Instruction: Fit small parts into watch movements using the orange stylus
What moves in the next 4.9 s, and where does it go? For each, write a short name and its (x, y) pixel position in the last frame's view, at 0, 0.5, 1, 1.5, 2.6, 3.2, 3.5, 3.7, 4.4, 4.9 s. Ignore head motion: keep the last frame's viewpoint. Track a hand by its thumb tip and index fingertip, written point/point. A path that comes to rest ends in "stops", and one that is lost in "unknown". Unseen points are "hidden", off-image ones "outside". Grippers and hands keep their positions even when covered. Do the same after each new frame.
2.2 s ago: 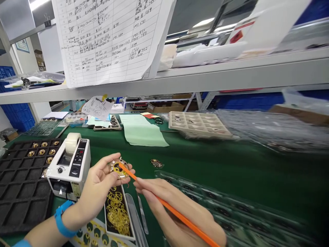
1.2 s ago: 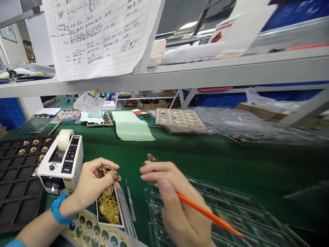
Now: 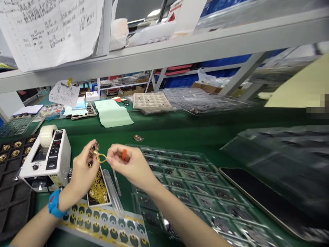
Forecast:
orange stylus: (124, 155) (125, 147) (218, 139) (238, 192) (208, 181) (97, 155) (107, 152) (112, 151) (143, 143) (127, 152)
rose-gold watch case: (94, 152) (73, 144) (77, 149) (78, 146) hidden hidden hidden hidden (94, 153) (99, 154)
small dark watch dial: hidden hidden hidden hidden hidden hidden hidden hidden (117, 142) (100, 156)
left hand: (98, 156)/(96, 141) (80, 149)/(75, 134) (76, 142)/(77, 141) (76, 141)/(78, 138) unknown
right hand: (107, 158)/(111, 162) (113, 149)/(114, 155) (195, 141)/(192, 143) (229, 195)/(235, 194) (213, 184)/(216, 178) (94, 153)/(94, 148) unknown

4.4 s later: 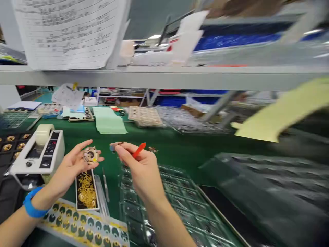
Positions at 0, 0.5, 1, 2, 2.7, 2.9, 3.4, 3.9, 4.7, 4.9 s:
orange stylus: (138, 151) (122, 158) (119, 160) (109, 159) (104, 171) (102, 173) (103, 189) (109, 184) (106, 183) (106, 185)
rose-gold watch case: (90, 155) (95, 156) (96, 158) (92, 159) (91, 160) (91, 161) (88, 160) (91, 168) stops
small dark watch dial: (114, 147) (97, 158) (96, 159) (92, 159) hidden hidden hidden hidden hidden hidden
left hand: (94, 158)/(93, 142) (94, 165)/(99, 146) (95, 168)/(100, 150) (94, 161)/(92, 155) (87, 162)/(91, 163) (86, 161)/(92, 164) (95, 163)/(87, 160) (93, 168)/(98, 158) (90, 169)/(96, 157) (89, 168)/(96, 157)
right hand: (116, 146)/(110, 152) (99, 157)/(99, 162) (100, 156)/(100, 160) (94, 158)/(94, 160) (96, 160)/(96, 166) (98, 161)/(95, 168) (96, 165)/(91, 166) stops

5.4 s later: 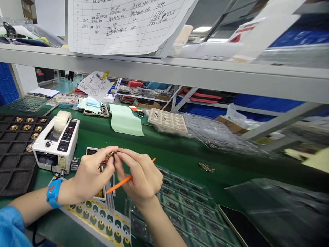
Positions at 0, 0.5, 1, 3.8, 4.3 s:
orange stylus: (129, 178) (131, 175) (133, 181) (138, 155) (147, 158)
rose-gold watch case: (111, 157) (106, 152) (105, 158) (130, 146) (124, 149)
left hand: (109, 158)/(117, 148) (110, 150)/(106, 147) (108, 162)/(107, 158) (151, 158)/(123, 160) (129, 146)/(118, 160)
right hand: (118, 155)/(115, 155) (118, 153)/(121, 149) (114, 160)/(113, 167) (126, 154)/(137, 160) (136, 148)/(142, 160)

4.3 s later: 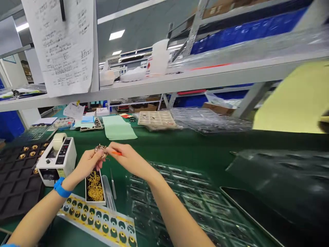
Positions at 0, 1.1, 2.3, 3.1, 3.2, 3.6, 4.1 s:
orange stylus: (116, 152) (109, 154) (105, 149) (107, 148) (107, 149) (107, 149) (104, 149)
rose-gold watch case: (101, 150) (95, 152) (95, 156) (97, 155) (96, 156) (97, 155) (96, 153)
left hand: (103, 147)/(103, 161) (55, 179)/(64, 185) (93, 156)/(88, 166) (95, 156)/(92, 166) (95, 156)/(93, 166) (94, 156)/(89, 166) (89, 151)/(82, 158)
right hand: (106, 147)/(115, 155) (92, 151)/(100, 158) (99, 153)/(101, 161) (102, 154)/(103, 160) (101, 154)/(102, 160) (100, 153)/(102, 160) (97, 152)/(102, 159)

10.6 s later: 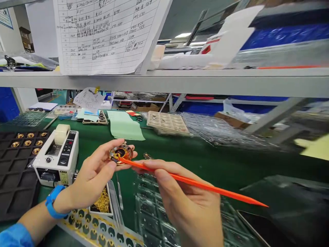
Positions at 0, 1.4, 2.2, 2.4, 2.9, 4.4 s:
orange stylus: (193, 183) (155, 196) (141, 192) (181, 196) (189, 168) (161, 163)
rose-gold watch case: (121, 154) (117, 153) (117, 152) (115, 152) (116, 160) (109, 146)
yellow adhesive ring backing: (121, 154) (117, 154) (116, 153) (115, 152) hidden (129, 159)
left hand: (117, 162)/(126, 142) (117, 156)/(121, 141) (118, 154)/(120, 140) (121, 154)/(120, 142) (130, 161)/(121, 156) (112, 150)/(113, 139)
right hand: (154, 169)/(141, 165) (135, 169)/(124, 165) (126, 170)/(117, 164) (146, 166)/(137, 162) (168, 152)/(145, 156) (136, 161)/(139, 168)

